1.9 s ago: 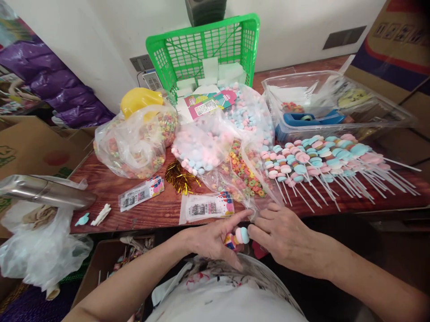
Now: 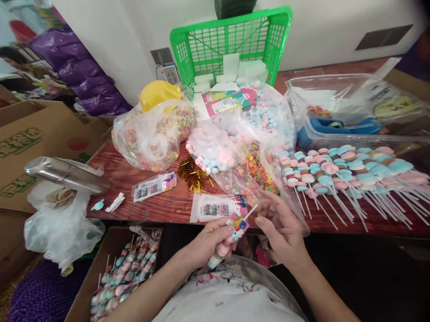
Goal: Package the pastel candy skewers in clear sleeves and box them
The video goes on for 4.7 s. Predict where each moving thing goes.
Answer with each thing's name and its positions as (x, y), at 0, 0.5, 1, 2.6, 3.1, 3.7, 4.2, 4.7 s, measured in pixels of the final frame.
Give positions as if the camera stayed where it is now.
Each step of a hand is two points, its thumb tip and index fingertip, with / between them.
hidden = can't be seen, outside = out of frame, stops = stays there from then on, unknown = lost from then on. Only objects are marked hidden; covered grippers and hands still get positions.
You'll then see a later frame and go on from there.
pastel candy skewer: (226, 243) (227, 231) (204, 249) (176, 239) (182, 232) (174, 232) (176, 234) (201, 216)
clear printed candy sleeve: (228, 241) (228, 227) (202, 251) (175, 241) (181, 233) (173, 233) (175, 235) (201, 216)
left hand: (236, 225)/(234, 237) (234, 225)/(234, 242) (225, 235)/(217, 248) (186, 221)/(192, 231) (189, 213)/(196, 222) (181, 212)/(187, 218) (184, 212)/(191, 218) unknown
right hand: (258, 220)/(257, 199) (239, 222)/(235, 230) (228, 227)/(220, 230) unknown

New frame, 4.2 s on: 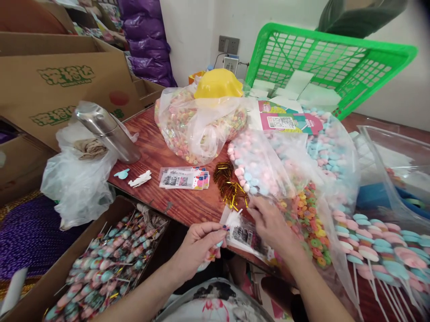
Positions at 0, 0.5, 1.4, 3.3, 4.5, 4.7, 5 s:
pastel candy skewer: (212, 252) (258, 252) (282, 297) (170, 256) hidden hidden hidden
clear printed candy sleeve: (210, 254) (258, 252) (280, 297) (170, 256) hidden hidden hidden
gold twist tie: hidden (262, 236) (305, 279) (178, 257) hidden hidden hidden
pastel candy skewer: hidden hidden hidden hidden hidden outside (370, 303)
right hand: (255, 209)/(251, 215) (283, 253)/(265, 242) (311, 300)/(311, 312) (194, 270)/(186, 272) outside outside outside

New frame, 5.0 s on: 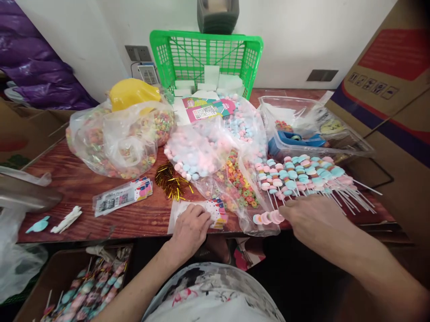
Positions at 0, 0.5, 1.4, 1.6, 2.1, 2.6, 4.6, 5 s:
pastel candy skewer: (269, 217) (265, 218) (237, 216) (234, 220) (223, 219) (223, 224) (223, 230) (230, 230)
clear printed candy sleeve: (202, 215) (201, 215) (202, 215) (202, 215) (204, 215) (214, 224) hidden (218, 240)
left hand: (208, 218)/(210, 220) (207, 217)/(206, 222) (207, 218)/(208, 221) (209, 219)/(210, 222) (211, 222)/(216, 209) (228, 241)/(219, 227) unknown
right hand: (294, 213)/(290, 221) (298, 215)/(292, 224) (270, 222)/(261, 220) (267, 224)/(256, 226) (257, 224)/(245, 221) (246, 223)/(242, 230) (241, 224)/(241, 226) (252, 217)/(252, 221)

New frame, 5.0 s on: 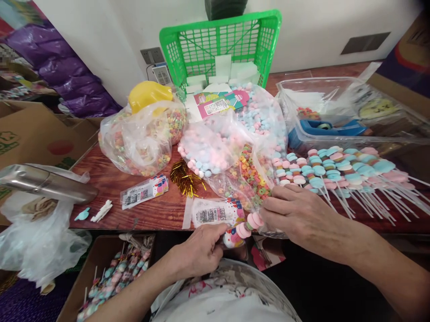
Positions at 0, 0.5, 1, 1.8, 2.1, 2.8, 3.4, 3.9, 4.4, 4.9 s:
pastel candy skewer: (243, 230) (239, 233) (232, 243) (214, 245) (201, 236) (209, 237) (198, 223) (208, 224) (205, 236) (198, 241)
clear printed candy sleeve: (231, 239) (223, 236) (230, 244) (212, 246) (201, 236) (211, 236) (198, 223) (208, 223) (204, 239) (197, 243)
left hand: (216, 250)/(230, 245) (236, 244)/(232, 242) (249, 261)/(243, 253) (230, 259)/(227, 247) (211, 266)/(209, 242) (224, 252)/(222, 238) (207, 214)/(208, 220) (209, 217)/(211, 235) (213, 216)/(213, 227) (217, 223)/(209, 237)
right hand: (268, 219)/(268, 222) (270, 230)/(269, 238) (249, 239)/(247, 244) (224, 250)/(219, 249) (223, 230)/(224, 240) (230, 222)/(232, 227) (229, 212)/(227, 196) (219, 213)/(215, 217) (226, 200)/(224, 204) (227, 226)/(212, 221)

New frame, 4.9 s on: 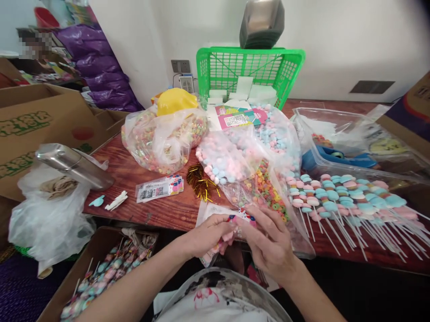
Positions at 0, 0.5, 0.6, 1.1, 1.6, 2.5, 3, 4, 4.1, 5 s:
pastel candy skewer: (222, 241) (209, 261) (225, 237) (204, 239) (194, 233) (179, 224) (184, 216) (194, 185) (191, 186) (217, 212)
clear printed candy sleeve: (220, 243) (208, 262) (225, 237) (202, 241) (193, 235) (178, 226) (184, 218) (193, 187) (191, 187) (216, 216)
gold twist tie: hidden hidden hidden hidden hidden hidden (211, 169) (206, 163) (207, 164) (230, 186)
left hand: (242, 227)/(231, 239) (238, 249)/(229, 256) (237, 237)/(231, 245) (228, 218)/(217, 229) (241, 255)/(238, 265) (187, 206)/(187, 214) (192, 198)/(191, 203) (202, 168)/(201, 172) (200, 167)/(199, 171) (224, 196)/(224, 198)
right hand: (249, 231)/(236, 224) (240, 238)/(234, 244) (238, 224)/(239, 233) (232, 221)/(219, 213) (243, 246)/(252, 263) (212, 182)/(205, 181) (224, 168)/(219, 171) (212, 157)/(207, 157) (214, 157)/(207, 157) (238, 190)/(231, 188)

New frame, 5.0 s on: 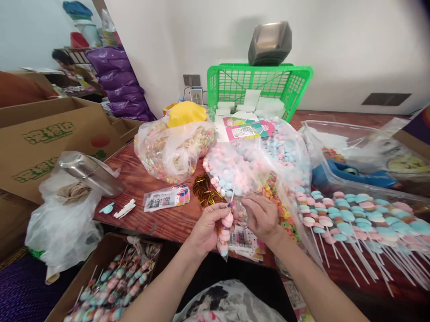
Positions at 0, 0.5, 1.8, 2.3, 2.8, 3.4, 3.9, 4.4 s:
pastel candy skewer: (225, 231) (209, 222) (238, 247) (241, 225) (229, 248) (228, 243) (228, 240) (256, 192)
clear printed candy sleeve: (224, 234) (209, 222) (236, 249) (241, 225) (227, 248) (226, 242) (226, 239) (256, 192)
gold twist tie: (239, 202) (224, 211) (251, 235) (249, 220) (248, 237) hidden hidden (255, 203)
left hand: (233, 214)/(232, 216) (218, 218)/(227, 227) (250, 230)/(243, 241) (253, 222)/(250, 234) (249, 254)/(248, 254) (247, 263)/(265, 246) (253, 255)/(268, 231) (246, 204)/(239, 203)
right hand: (247, 208)/(239, 205) (225, 212)/(223, 214) (258, 240)/(255, 221) (250, 229)/(250, 231) (263, 255)/(248, 254) (255, 253)/(249, 259) (254, 250)/(248, 253) (263, 204)/(257, 212)

